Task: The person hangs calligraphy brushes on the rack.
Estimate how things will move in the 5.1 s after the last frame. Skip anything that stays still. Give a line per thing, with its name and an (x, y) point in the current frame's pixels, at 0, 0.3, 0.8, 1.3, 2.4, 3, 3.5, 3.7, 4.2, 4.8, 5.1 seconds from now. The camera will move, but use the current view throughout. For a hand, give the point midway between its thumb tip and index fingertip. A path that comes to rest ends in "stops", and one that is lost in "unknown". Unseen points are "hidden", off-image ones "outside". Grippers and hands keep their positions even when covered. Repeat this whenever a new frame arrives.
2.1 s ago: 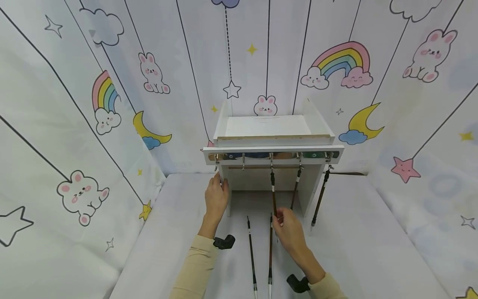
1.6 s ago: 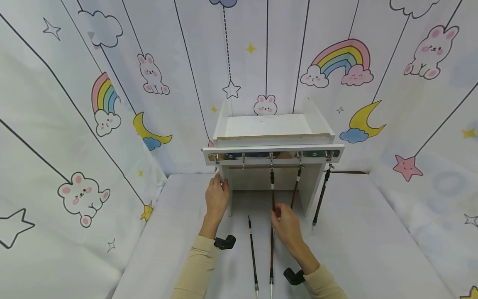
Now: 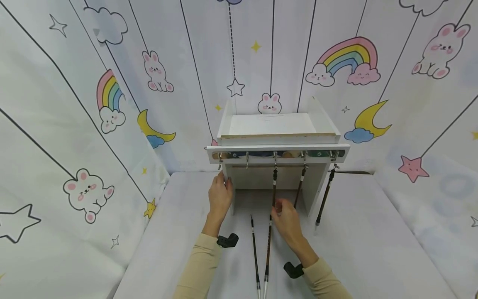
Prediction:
brown calligraphy brush: (268, 252) (268, 252) (268, 252) (268, 252) (267, 252) (267, 251) (268, 251) (268, 250) (265, 245) (265, 241) (265, 238)
right hand: (276, 207) (277, 212) (276, 228) (274, 237) (270, 244) (270, 244) (270, 245) (269, 244) (267, 238) (267, 232) (266, 230)

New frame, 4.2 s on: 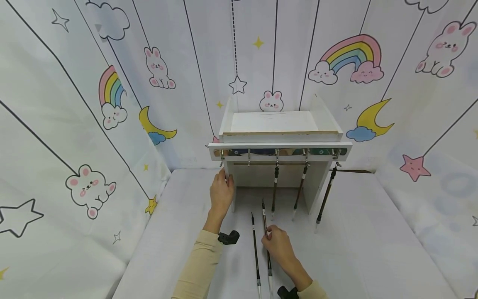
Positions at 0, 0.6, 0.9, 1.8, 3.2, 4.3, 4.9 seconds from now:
brown calligraphy brush: (267, 243) (267, 238) (267, 235) (264, 222) (256, 210) (256, 204) (254, 200)
right hand: (268, 236) (268, 230) (267, 228) (265, 218) (257, 209) (257, 205) (255, 200)

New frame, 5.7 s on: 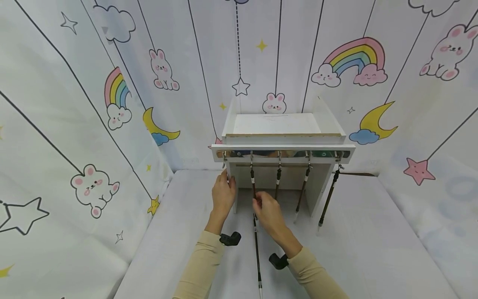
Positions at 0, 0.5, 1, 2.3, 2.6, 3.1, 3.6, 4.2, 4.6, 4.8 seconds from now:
right hand: (256, 200) (255, 199) (254, 199) (269, 186) (286, 172) (329, 146) (350, 147) stops

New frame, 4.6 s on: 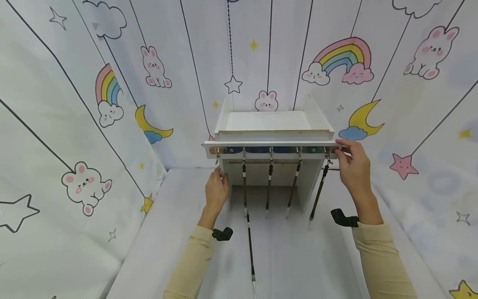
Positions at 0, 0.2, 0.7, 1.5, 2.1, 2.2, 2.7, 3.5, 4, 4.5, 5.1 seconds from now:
dark calligraphy brush: (250, 248) (250, 248) (250, 248) (250, 248) (250, 248) (250, 248) (251, 248) (249, 246) (249, 245) (251, 242) (254, 236)
left hand: (224, 171) (225, 170) (225, 171) (224, 196) (248, 231) (249, 233) (252, 237) (252, 237) (253, 235) (256, 230) (261, 222)

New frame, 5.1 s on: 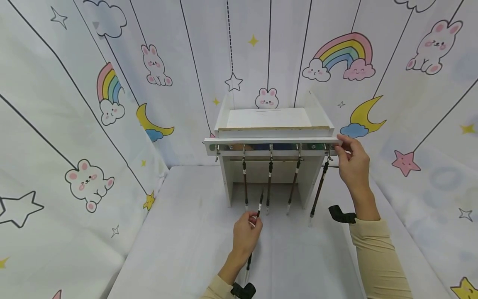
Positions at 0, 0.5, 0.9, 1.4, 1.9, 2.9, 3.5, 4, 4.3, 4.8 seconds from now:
dark calligraphy brush: (254, 233) (250, 223) (241, 213) (230, 207) (225, 206) (223, 205) (221, 206) (221, 200) (222, 196) (222, 190)
left hand: (261, 219) (254, 210) (243, 203) (230, 197) (224, 195) (222, 193) (221, 192) (222, 191) (222, 188) (222, 185)

